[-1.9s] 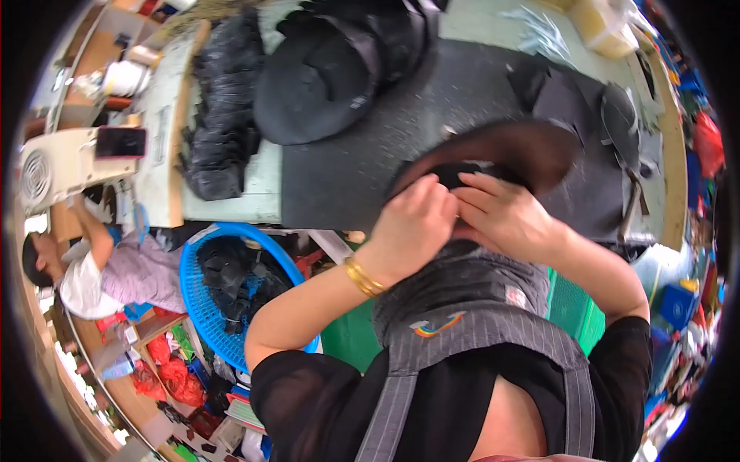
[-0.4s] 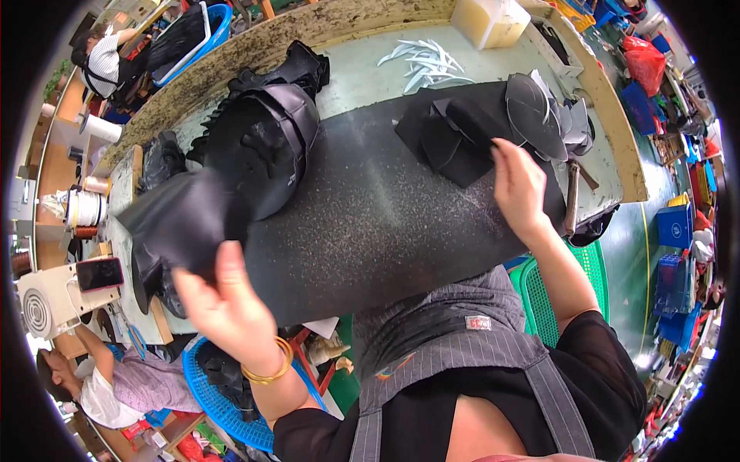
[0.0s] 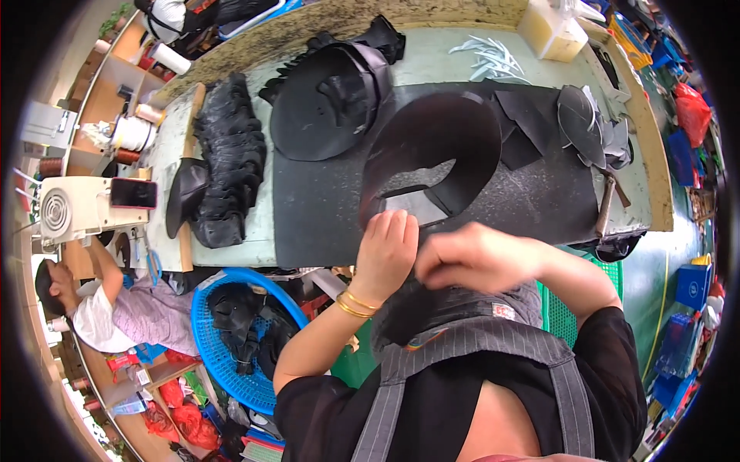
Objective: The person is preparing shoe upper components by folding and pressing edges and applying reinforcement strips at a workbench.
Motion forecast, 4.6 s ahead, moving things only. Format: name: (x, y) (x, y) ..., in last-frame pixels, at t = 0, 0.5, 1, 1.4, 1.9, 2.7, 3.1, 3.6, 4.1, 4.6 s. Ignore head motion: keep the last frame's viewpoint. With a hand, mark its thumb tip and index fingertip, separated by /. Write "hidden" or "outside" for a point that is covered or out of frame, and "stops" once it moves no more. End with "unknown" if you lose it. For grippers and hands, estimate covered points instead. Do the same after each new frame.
black shoe upper: (434, 144) (396, 150) (406, 182) (403, 143) (409, 168) (419, 209) (420, 151) (298, 126) (182, 197) (182, 197)
black shoe upper: (324, 106) (324, 106) (324, 106) (324, 106) (324, 106) (324, 106) (324, 106) (324, 106) (324, 106) (343, 82)
black reinforcement patch: (410, 306) (402, 213) (407, 220) (409, 206) (409, 209) (429, 236) (415, 199) hidden hidden hidden
left hand: (410, 234)/(410, 221) (397, 224)/(376, 190) (386, 219)/(382, 216) (388, 213)/(387, 208) (403, 233)/(403, 213) (405, 242)/(411, 225) (396, 229)/(401, 201) (302, 200)/(308, 183) (202, 143)/(190, 147) (307, 93)/(315, 91)
right hand: (436, 289)/(427, 277) (420, 204)/(417, 184) (418, 208)/(428, 209) (428, 209)/(426, 196) (435, 221)/(420, 214) (447, 240)/(431, 221) (443, 228)/(425, 207) (457, 183)/(449, 173) (531, 164)/(533, 158) (520, 107)/(525, 108)

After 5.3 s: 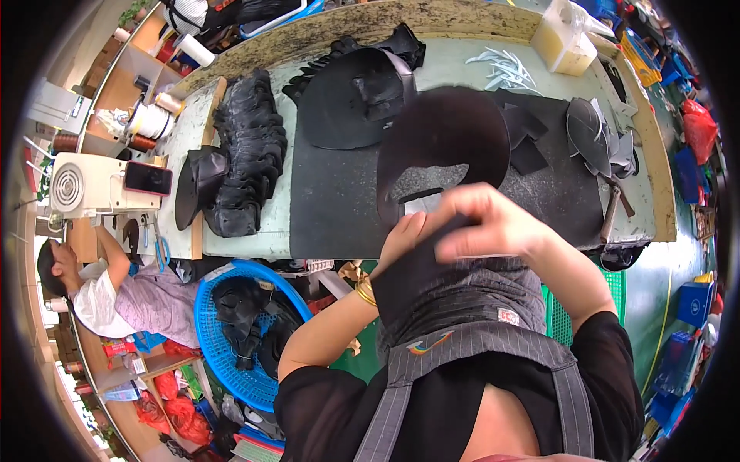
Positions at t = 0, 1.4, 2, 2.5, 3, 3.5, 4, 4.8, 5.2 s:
black shoe upper: (445, 139) (424, 151) (432, 194) (440, 180) (451, 198) (194, 185) (201, 184) stops
black shoe upper: (350, 98) (350, 98) (350, 98) (350, 98) (350, 98) (350, 98) (367, 89) (360, 128) (360, 128)
black reinforcement patch: (416, 271) (424, 209) (429, 220) (427, 207) (433, 218) hidden hidden hidden hidden
black reinforcement patch: hidden (514, 125) (514, 125) (514, 125) (514, 125) (514, 125) (517, 129) (517, 129) (499, 164)
left hand: (436, 239)/(440, 223) (409, 217)/(407, 210) (423, 236)/(421, 212) (426, 243)/(431, 227) (413, 235)/(419, 220) (193, 170)/(184, 173) (401, 89)/(383, 88) (531, 161)/(514, 129) (456, 176)/(450, 169)
right hand: (448, 251)/(439, 232) (446, 216)/(444, 209) (455, 224)/(437, 215) (460, 241)/(442, 228) (469, 236)/(449, 214) (500, 201)/(497, 192) (527, 121)/(529, 114) (537, 152)/(533, 133) (517, 167)/(518, 162)

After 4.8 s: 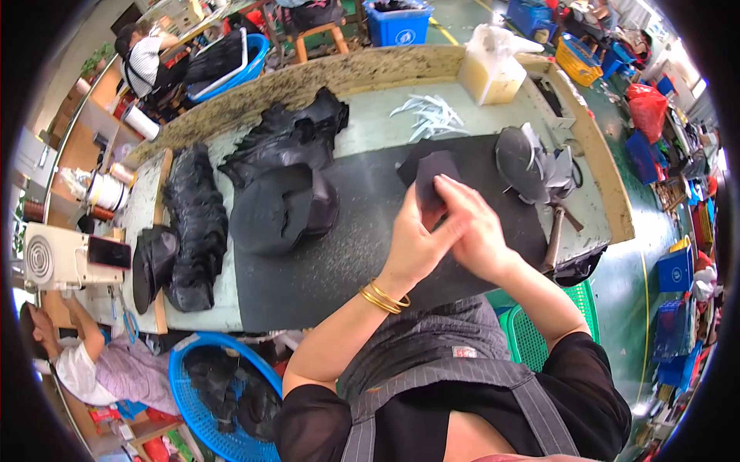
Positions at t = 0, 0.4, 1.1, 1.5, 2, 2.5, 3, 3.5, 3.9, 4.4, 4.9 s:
black shoe upper: (283, 208) (283, 208) (342, 181) (335, 209) (363, 238) (346, 209) (350, 243) (356, 221) (356, 229) (368, 213) (334, 237)
black reinforcement patch: (435, 182) (419, 222) (355, 237) (343, 269) (355, 272) (356, 264) (355, 275) (361, 272) (356, 274) (358, 261) (353, 274)
left hand: (452, 212)/(433, 181) (377, 242)/(373, 235) (364, 286)/(367, 268) (342, 279)/(323, 254) (338, 280)/(336, 269) (339, 269)/(339, 260) (355, 290)/(352, 268) (357, 294)/(354, 274) (352, 296)/(358, 281) (360, 291)/(359, 286) (338, 287)/(336, 267)
right hand: (460, 199)/(453, 182) (439, 221)/(440, 216) (366, 223)/(357, 214) (363, 263)/(360, 248) (374, 266)/(374, 255) (377, 267)/(377, 258) (385, 279)/(365, 270) (375, 266)/(368, 261) (376, 281)/(368, 277) (387, 292)/(376, 278) (390, 288)/(366, 268)

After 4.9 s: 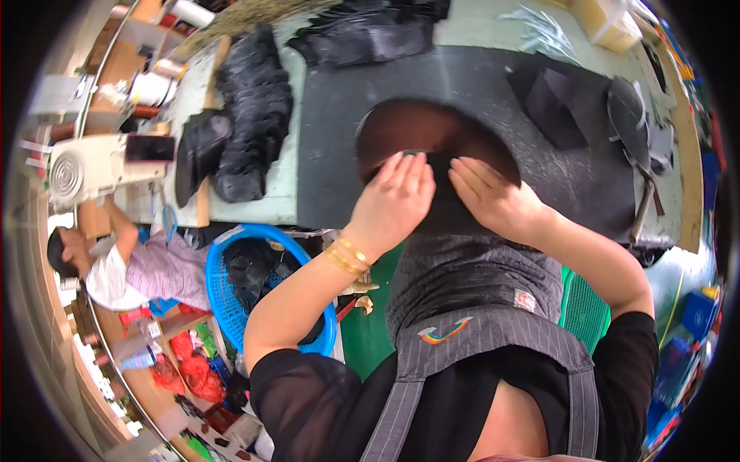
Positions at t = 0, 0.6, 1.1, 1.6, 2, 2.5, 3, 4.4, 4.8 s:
black shoe upper: (434, 131) (129, 178) (181, 147) (185, 152) hidden hidden hidden hidden hidden
black shoe upper: hidden hidden hidden hidden (224, 123) (224, 123) (230, 114) (498, 74) (439, 74)
black reinforcement patch: (553, 106) (553, 106) (553, 106) (567, 125) (581, 144) (607, 213) (573, 204) (438, 118) (439, 131)
left hand: (421, 191)/(425, 167) (176, 137)/(169, 145) (204, 135)/(184, 146) (299, 89)/(289, 75) (587, 115)/(569, 117) (328, 45)/(311, 31) (216, 105)/(217, 113) (450, 201)/(460, 177) (444, 198)/(440, 178)
right hand: (478, 207)/(459, 177) (542, 176)/(536, 165) (565, 153)/(578, 130) (547, 143)/(572, 120) (568, 183)/(584, 151) (596, 210)/(600, 196) (594, 200)/(596, 176) (485, 111)/(468, 84) (484, 124)/(471, 101)

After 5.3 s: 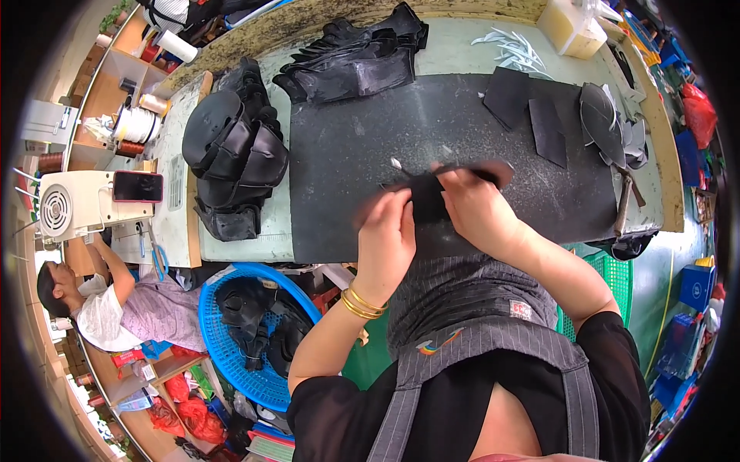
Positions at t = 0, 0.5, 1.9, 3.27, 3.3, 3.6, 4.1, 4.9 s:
black shoe upper: (437, 179) (440, 163) (460, 166) (405, 111) (384, 107) (121, 213) (172, 211) (172, 211)
black shoe upper: (217, 133) (217, 133) (217, 133) (217, 133) (217, 133) (217, 133) (222, 128) (455, 120)
black reinforcement patch: (548, 132) (548, 132) (548, 132) (548, 132) (548, 132) (548, 132) (548, 132) (433, 278)
left hand: (407, 210)/(400, 194) (408, 213)/(405, 208) (425, 227)/(432, 212) (382, 212)/(387, 196) (365, 208)/(368, 191) (172, 206)/(168, 206) (216, 138)/(216, 139) (435, 226)/(437, 213)
right hand: (449, 201)/(448, 189) (445, 196)/(443, 190) (459, 221)/(446, 213) (461, 206)/(448, 189) (464, 202)/(453, 185) (514, 165)/(512, 154) (563, 124)/(566, 122) (462, 240)/(450, 222)

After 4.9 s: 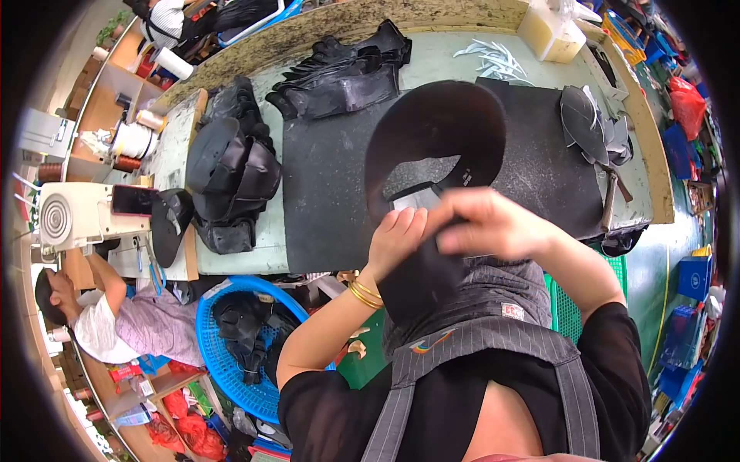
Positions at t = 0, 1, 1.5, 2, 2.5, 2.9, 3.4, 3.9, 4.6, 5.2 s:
black shoe upper: (437, 129) (421, 169) (417, 151) (428, 168) (444, 213) (431, 174) (418, 167) (417, 152) (166, 229) (171, 216)
black shoe upper: (217, 158) (217, 158) (217, 158) (217, 158) (217, 158) (217, 158) (217, 158) (217, 158) (217, 158) (213, 126)
black reinforcement patch: (419, 277) (416, 210) (430, 206) (426, 210) (423, 206) (421, 203) (420, 205) (415, 208) hidden hidden
left hand: (423, 232)/(424, 219) (394, 219)/(393, 211) (409, 208)/(407, 203) (412, 238)/(417, 218) (414, 236)/(417, 220) (403, 229)/(413, 203) (399, 229)/(414, 196) (397, 226)/(401, 207) (175, 209)/(162, 216) (222, 158)/(213, 159)
right hand: (444, 240)/(433, 224) (429, 205)/(432, 200) (445, 224)/(427, 198) (449, 218)/(434, 214) (444, 241)/(431, 225) (437, 237)/(424, 211) (437, 238)/(429, 209) (442, 236)/(428, 213) (493, 202)/(491, 195) (482, 127)/(487, 126)

